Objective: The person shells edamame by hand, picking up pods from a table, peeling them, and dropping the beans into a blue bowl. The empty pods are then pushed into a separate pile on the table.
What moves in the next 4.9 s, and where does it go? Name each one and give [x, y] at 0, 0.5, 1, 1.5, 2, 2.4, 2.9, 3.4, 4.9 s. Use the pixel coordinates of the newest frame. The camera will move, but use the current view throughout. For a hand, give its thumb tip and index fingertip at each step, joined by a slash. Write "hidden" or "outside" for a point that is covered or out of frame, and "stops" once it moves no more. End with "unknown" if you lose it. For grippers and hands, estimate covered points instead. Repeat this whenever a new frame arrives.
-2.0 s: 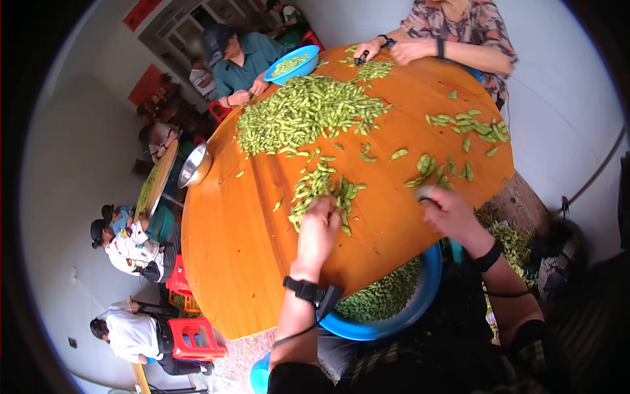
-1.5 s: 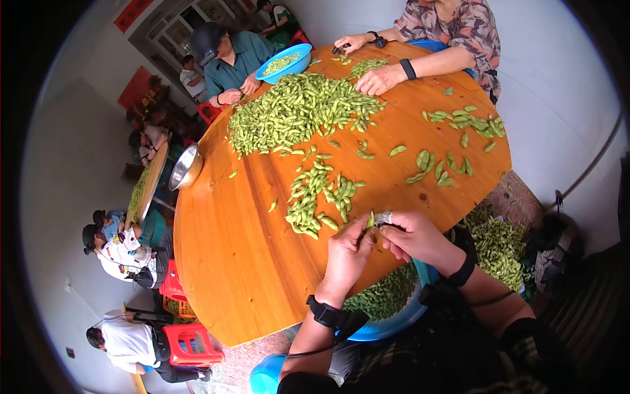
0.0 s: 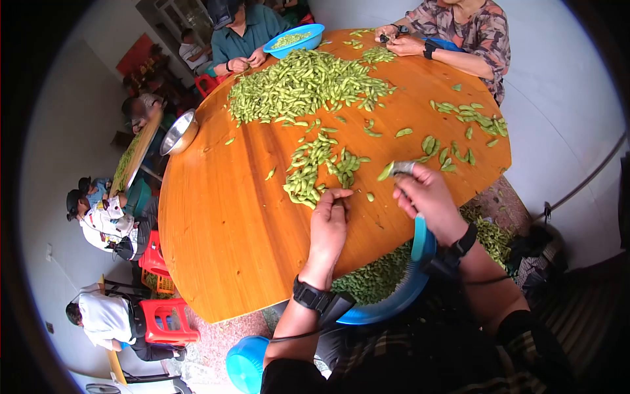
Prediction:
small shelling knife with teal handle: [419, 229] [441, 213] [454, 224] [427, 247] [420, 252] [424, 245] [420, 262] [439, 231] [425, 246]
green edamame pod: [386, 171] [411, 160] [419, 159] stops
green edamame pod: hidden hidden hidden [375, 201] [376, 205] [373, 210] [365, 211] [403, 176] [406, 174]
left hand: [342, 199]/[350, 194] [375, 220]/[365, 220] [327, 216]/[334, 199] [371, 214]/[373, 196] [376, 219]/[375, 196] [365, 210]/[374, 195] [358, 208]/[366, 203] [355, 239]/[368, 225] [379, 213]/[379, 202]
right hand: [399, 179]/[391, 174] [425, 164]/[420, 167] [434, 174]/[428, 168] [392, 210]/[385, 214] [387, 215]/[385, 221] [389, 212]/[382, 217] [381, 220]/[372, 210] [416, 181]/[406, 176] [392, 211]/[382, 211]

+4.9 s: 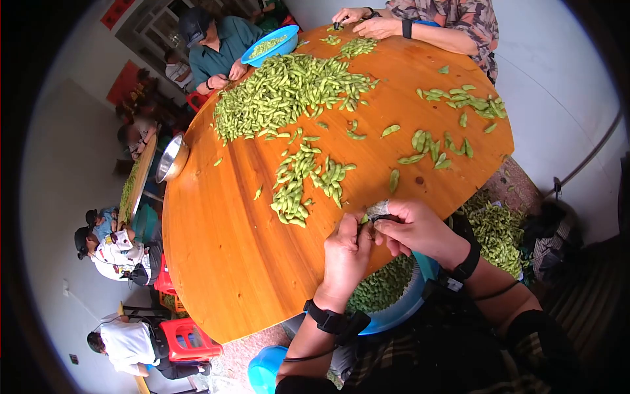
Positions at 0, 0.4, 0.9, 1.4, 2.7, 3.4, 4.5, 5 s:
small shelling knife with teal handle: [420, 260] [420, 259] [418, 265] [391, 236] [414, 246] [407, 252] stops
left hand: [368, 226]/[367, 215] [364, 223]/[367, 216] [357, 220]/[357, 216] [368, 231]/[373, 232] [354, 208]/[355, 197] [354, 216]/[353, 192] [353, 204]/[357, 197] [351, 205]/[355, 197]
right hand: [380, 225]/[370, 226] [380, 224]/[373, 225] [374, 229]/[375, 229] [378, 235]/[388, 229] [368, 208]/[362, 213] [366, 216]/[364, 222] [361, 212]/[355, 214] [363, 211]/[360, 214]

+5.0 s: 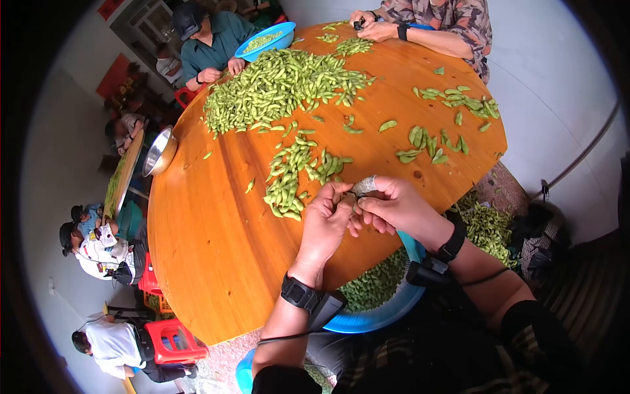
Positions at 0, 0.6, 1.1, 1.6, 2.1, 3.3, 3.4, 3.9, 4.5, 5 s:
small shelling knife with teal handle: [407, 241] [407, 237] [409, 232] [452, 216] [410, 261] [400, 268] [401, 266] [390, 274] [376, 270] [357, 231]
green edamame pod: [351, 198] [348, 197] [362, 184] [388, 182] stops
left hand: [351, 197]/[354, 189] [354, 195]/[354, 189] [334, 202]/[342, 187] [307, 263]/[312, 245] [333, 229]/[334, 227] [338, 236]/[343, 217] [334, 233]/[342, 217] [334, 231]/[337, 215] [314, 229]/[321, 217] [338, 233]/[345, 227]
right hand: [363, 203]/[360, 205] [365, 203]/[363, 206] [372, 188]/[365, 186] [421, 168]/[413, 168] [359, 227]/[349, 226] [355, 233]/[351, 238] [356, 232]/[352, 237] [347, 235]/[340, 236] [328, 234]/[337, 238] [347, 232]/[360, 228]

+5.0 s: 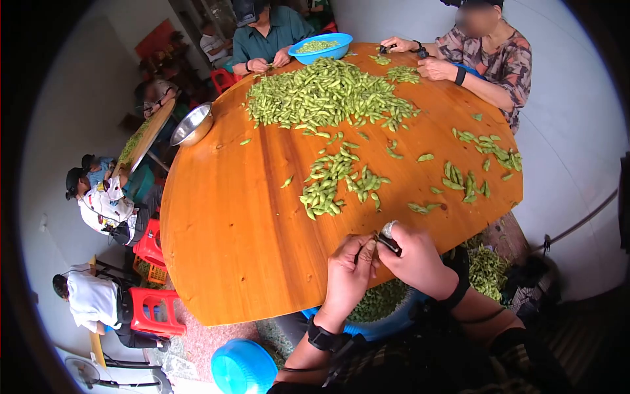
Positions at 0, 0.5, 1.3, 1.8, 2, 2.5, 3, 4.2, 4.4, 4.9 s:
small shelling knife with teal handle: [390, 244] [447, 192] [425, 254] [421, 262] [418, 263] [429, 256] [451, 252] [420, 265] [415, 266] [424, 256]
green edamame pod: [374, 238] [431, 207] [431, 207] [431, 207] [431, 207] [431, 207] hidden hidden hidden hidden
green edamame pod: hidden hidden [374, 208] [373, 213] [372, 215] [381, 217] [416, 200] [426, 211] stops
left hand: [372, 243]/[378, 239] [372, 278]/[375, 268] [373, 218]/[374, 198] [370, 219]/[371, 209] [373, 222]/[372, 213] [375, 212]/[380, 211] [370, 260]/[379, 255] [373, 226]/[374, 199] [370, 228]/[372, 202] [365, 217]/[374, 210]
right hand: [381, 244]/[393, 243] [444, 194]/[447, 192] [391, 216]/[382, 216] [388, 222]/[383, 226] [386, 221]/[381, 222] [396, 218]/[391, 222] [428, 205]/[421, 200] [385, 226]/[378, 227] [380, 226]/[374, 228] [389, 222]/[381, 223]

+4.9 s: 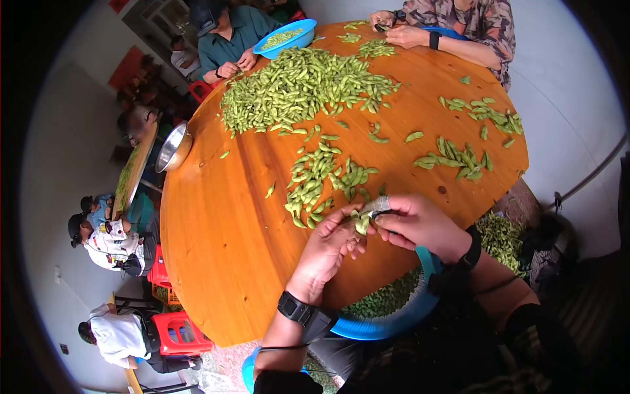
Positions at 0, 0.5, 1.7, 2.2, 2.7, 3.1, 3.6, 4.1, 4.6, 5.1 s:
small shelling knife with teal handle: [423, 256] [414, 274] [399, 275] [411, 282] [469, 174] [482, 255] [423, 260] [425, 267] [421, 260] [421, 278]
green edamame pod: [362, 224] [346, 239] [336, 244] [357, 240] [452, 199] stops
green edamame pod: hidden hidden hidden hidden hidden hidden [365, 208] [366, 215] [365, 217] [358, 224]
left hand: [353, 221]/[362, 209] [346, 228]/[354, 222] [349, 224]/[362, 211] [363, 229]/[375, 232] [378, 301]/[393, 292] [315, 198]/[313, 192] [360, 216]/[361, 204] [367, 226]/[365, 219] [358, 218]/[365, 208] [349, 219]/[353, 214]
right hand: [379, 223]/[370, 225] [375, 233]/[358, 224] [362, 230]/[364, 228] [371, 238]/[378, 239] [460, 180]/[465, 181] [455, 209]/[448, 205] [383, 219]/[374, 223] [383, 229]/[372, 229] [383, 221]/[375, 221] [376, 231]/[365, 221]

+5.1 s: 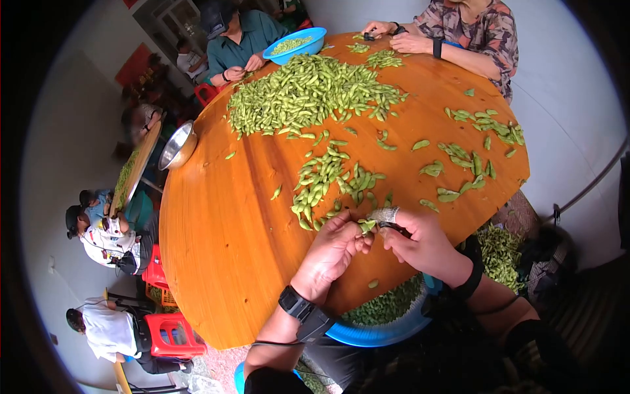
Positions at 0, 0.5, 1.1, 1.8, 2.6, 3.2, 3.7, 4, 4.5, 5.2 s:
small shelling knife with teal handle: [429, 280] [427, 272] [483, 234] [442, 275] [436, 274] [435, 277] [451, 270] [440, 282] [423, 284] [427, 274]
green edamame pod: hidden hidden hidden [388, 221] [384, 228] [382, 225] [387, 226] [384, 227] [377, 231] [394, 216]
left hand: [358, 222]/[362, 217] [367, 226]/[373, 212] [337, 240]/[336, 230] [386, 234]/[387, 215] [378, 238]/[386, 217] [383, 235]/[391, 214] [376, 231]/[387, 212] [378, 224]/[383, 215] [365, 230]/[378, 225] [385, 231]/[386, 204]
right hand: [386, 232]/[375, 223] [391, 225]/[380, 218] [463, 184]/[460, 188] [403, 234]/[399, 241] [399, 236]/[395, 241] [398, 236]/[391, 238] [410, 231]/[403, 235] [399, 236]/[392, 233] [393, 238]/[384, 238] [393, 229]/[398, 232]

